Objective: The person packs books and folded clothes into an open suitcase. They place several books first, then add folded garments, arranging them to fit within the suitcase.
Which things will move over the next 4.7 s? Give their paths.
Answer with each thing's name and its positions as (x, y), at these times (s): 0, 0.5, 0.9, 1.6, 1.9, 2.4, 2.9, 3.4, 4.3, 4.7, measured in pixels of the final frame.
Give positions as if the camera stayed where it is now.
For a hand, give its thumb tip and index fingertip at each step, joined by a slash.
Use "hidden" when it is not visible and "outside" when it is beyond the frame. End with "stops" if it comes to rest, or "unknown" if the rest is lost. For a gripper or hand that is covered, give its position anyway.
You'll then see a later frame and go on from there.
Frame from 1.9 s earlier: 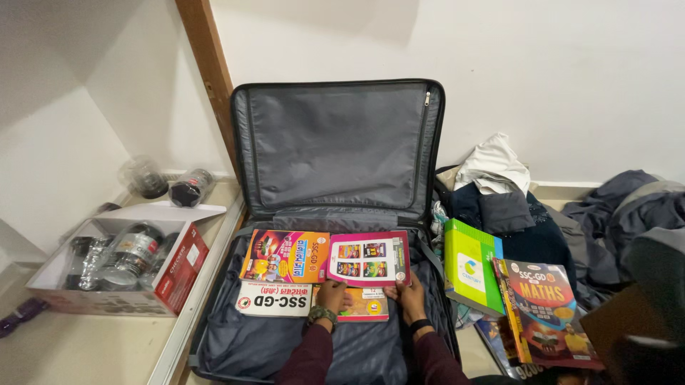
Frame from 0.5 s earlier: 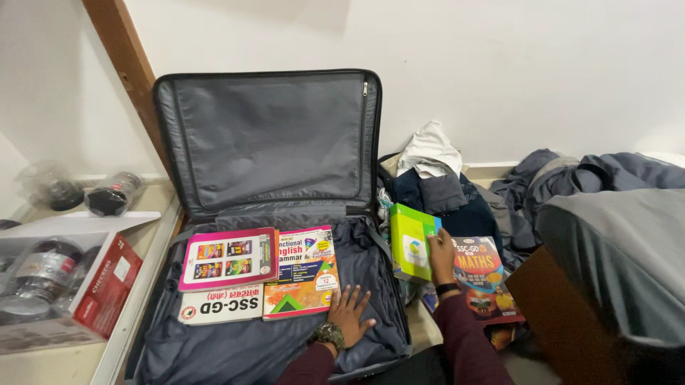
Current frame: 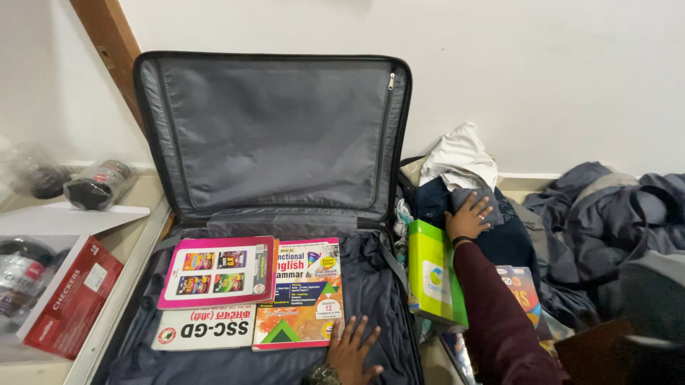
small folded grey cloth: (475, 206) (422, 218) (365, 256) (362, 253) (367, 247) (356, 250) (357, 250) (360, 251) (357, 250) (361, 270)
left hand: (384, 368)/(379, 326) (386, 368)/(380, 326) (378, 348)/(371, 321) (364, 341)/(366, 318) (361, 293)/(362, 286) (346, 243)/(331, 233) (338, 253)/(333, 239) (346, 259)/(343, 243) (354, 277)/(354, 257) (357, 316)/(355, 288)
right hand: (445, 212)/(474, 190) (443, 222)/(439, 217) (380, 247)/(390, 238) (355, 255)/(384, 233) (374, 250)/(384, 233) (364, 255)/(379, 233) (348, 285)/(347, 252) (365, 274)/(360, 253) (356, 283)/(358, 262) (356, 321)/(356, 294)

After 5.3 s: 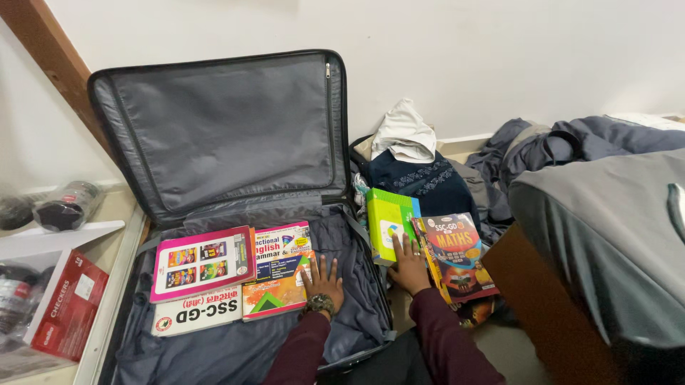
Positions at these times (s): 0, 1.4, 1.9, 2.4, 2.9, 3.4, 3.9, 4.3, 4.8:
green and blue notebook: (393, 227) (289, 271) (275, 262) (274, 260) (265, 259) stops
red SSC-GD Maths book: (457, 257) (457, 257) (457, 257) (457, 257) (455, 255) (460, 252) (428, 239) (275, 253) (254, 310)
orange-bordered book: (430, 263) (430, 263) (430, 263) (430, 263) (420, 257) (430, 241) (418, 242) (319, 245) (299, 287)
left hand: (340, 280)/(334, 260) (277, 283)/(278, 270) (279, 286)/(255, 262) (278, 292)/(269, 264) (308, 307)/(293, 269) (306, 307)/(295, 268) (314, 284)/(300, 268) (270, 280)/(284, 269) (256, 301)/(264, 290)
right hand: (389, 269)/(394, 234) (303, 287)/(302, 282) (286, 279)/(286, 298) (304, 291)/(302, 302) (420, 279)/(450, 256) (430, 257)/(441, 250) (441, 267)/(447, 247) (345, 264)/(340, 248) (323, 285)/(316, 284)

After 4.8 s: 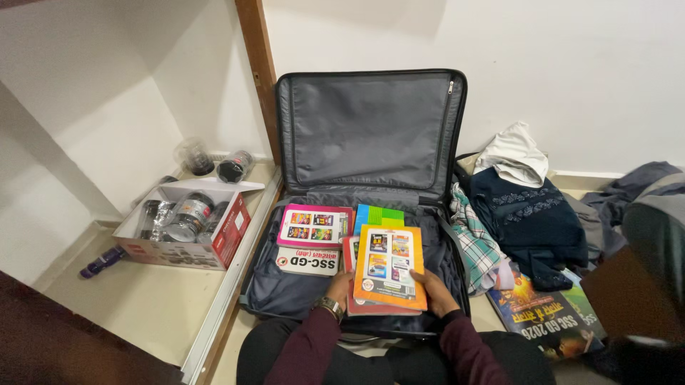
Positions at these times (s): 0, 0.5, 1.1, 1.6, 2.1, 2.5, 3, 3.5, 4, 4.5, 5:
red SSC-GD Maths book: (352, 273) (319, 263) (311, 271) (313, 276) (312, 272) (312, 274) (312, 268) (304, 269) stops
orange-bordered book: (391, 266) (412, 264) (408, 268) (406, 269) (406, 268) (403, 268) (384, 262) (309, 240) (299, 227) (300, 229) (302, 234)
left hand: (354, 267)/(361, 262) (310, 276)/(300, 271) (310, 287)/(296, 290) (318, 288)/(314, 292) (310, 272)/(307, 287) (332, 253)/(314, 240) (326, 261)/(316, 247) (299, 244)/(292, 246) (302, 238)/(288, 223) (322, 266)/(302, 233) (331, 262)/(312, 234)
right hand: (412, 271)/(405, 270) (430, 269)/(425, 262) (427, 274)/(422, 269) (425, 272)/(420, 266) (426, 272)/(421, 266) (423, 272)/(417, 268) (405, 271)/(401, 266) (325, 259)/(329, 248) (316, 256)/(319, 242) (355, 269)/(351, 261) (513, 253)/(513, 248)

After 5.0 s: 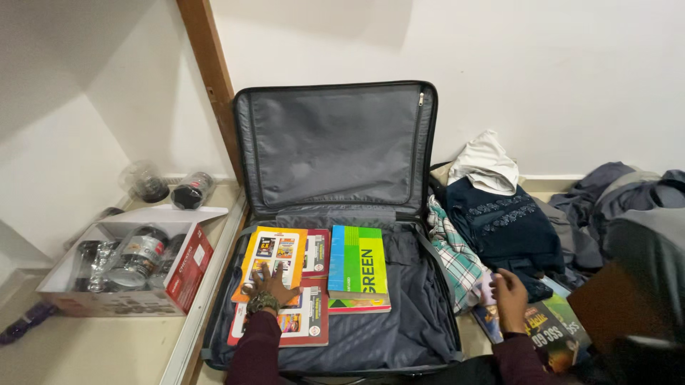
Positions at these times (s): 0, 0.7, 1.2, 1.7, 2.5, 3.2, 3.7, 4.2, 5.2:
dark SSC GD 2026 book: (541, 329) (541, 329) (541, 329) (541, 329) (527, 330) (524, 323) (526, 323) (518, 316) (480, 265)
blue-green illustrated book: (567, 319) (567, 319) (567, 319) (567, 319) (566, 315) (562, 306) stops
left hand: (304, 292)/(282, 261) (348, 297)/(333, 265) (353, 302)/(353, 272) stops
right hand: (493, 270)/(493, 264) (502, 272)/(496, 271) (534, 305)/(545, 305) (534, 339)/(551, 334) (539, 360)/(553, 331) (543, 356)/(558, 322) (549, 333)/(558, 316) (551, 314)/(556, 309) (513, 309)/(519, 298)

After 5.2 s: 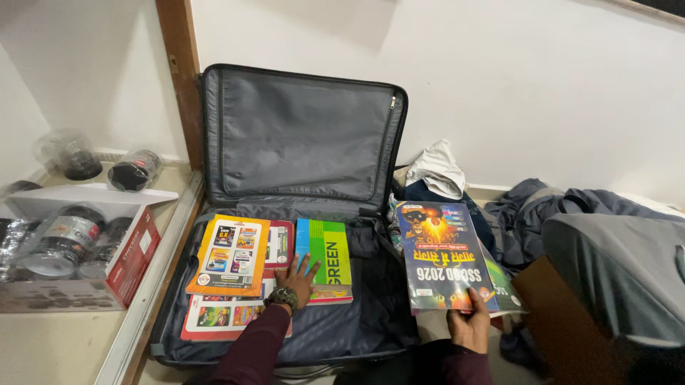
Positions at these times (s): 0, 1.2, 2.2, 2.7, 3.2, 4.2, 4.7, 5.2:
orange-bordered book: (230, 255) (230, 255) (230, 255) (230, 255) (230, 255) (230, 255) (233, 247) (206, 195)
dark SSC GD 2026 book: (442, 256) (413, 248) (470, 296) stops
blue-green illustrated book: (500, 287) (446, 240) (438, 246) (440, 244) (451, 239) (433, 246) stops
red English Grammar book: (449, 313) (410, 208) (407, 234) (403, 221) (423, 208) (310, 276) (307, 277) (281, 266)
left hand: (315, 290)/(319, 261) (315, 292)/(320, 263) (312, 291)/(318, 262) (310, 291)/(317, 261) (312, 290)/(317, 260) (273, 280)/(269, 285) (232, 264)/(233, 271) (209, 236)/(207, 228)
right hand: (462, 296)/(467, 286) (437, 267)/(436, 264) (429, 280)/(425, 281) (401, 242)/(407, 224) (429, 216)/(434, 208) (343, 299)/(338, 292) (341, 298)/(337, 291) (313, 291)/(308, 283)

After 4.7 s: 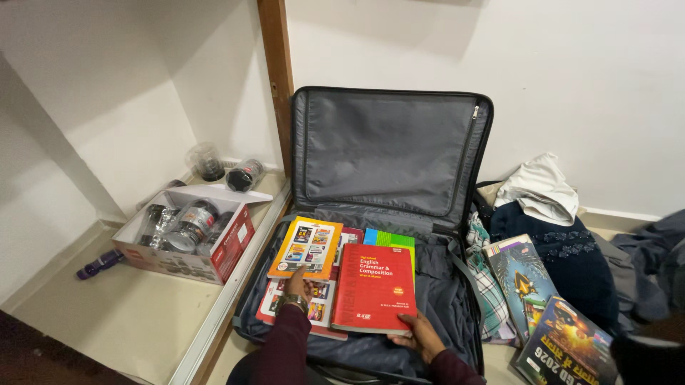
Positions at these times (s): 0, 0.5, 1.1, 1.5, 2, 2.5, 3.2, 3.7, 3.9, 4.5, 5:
green and blue notebook: (390, 238) (390, 238) (390, 238) (390, 238) (390, 238) (390, 238) (397, 297) (393, 278) (399, 269) stops
orange-bordered book: (307, 249) (285, 202) (284, 216) (343, 232) (382, 266) stops
red English Grammar book: (375, 288) (350, 273) (326, 260) (311, 255) (311, 255) (311, 255) (311, 255) (315, 258) (316, 254) stops
left hand: (305, 264)/(306, 270) (285, 236)/(285, 229) (286, 242)/(284, 238) (342, 258)/(343, 254) (391, 298)/(391, 294) (383, 308)/(373, 319) (363, 290)/(362, 278) (330, 304)/(330, 272) (335, 302)/(335, 269) (348, 295)/(341, 270) (359, 304)/(361, 278)
right hand: (402, 314)/(400, 307) (373, 302)/(370, 293) (338, 280)/(346, 270) (396, 316)/(390, 311) (411, 306)/(403, 308) (409, 297)/(407, 302) (396, 298)/(413, 279) (399, 297)/(416, 276) (399, 298)/(414, 277) (402, 301)/(412, 285) (510, 298)/(519, 285)

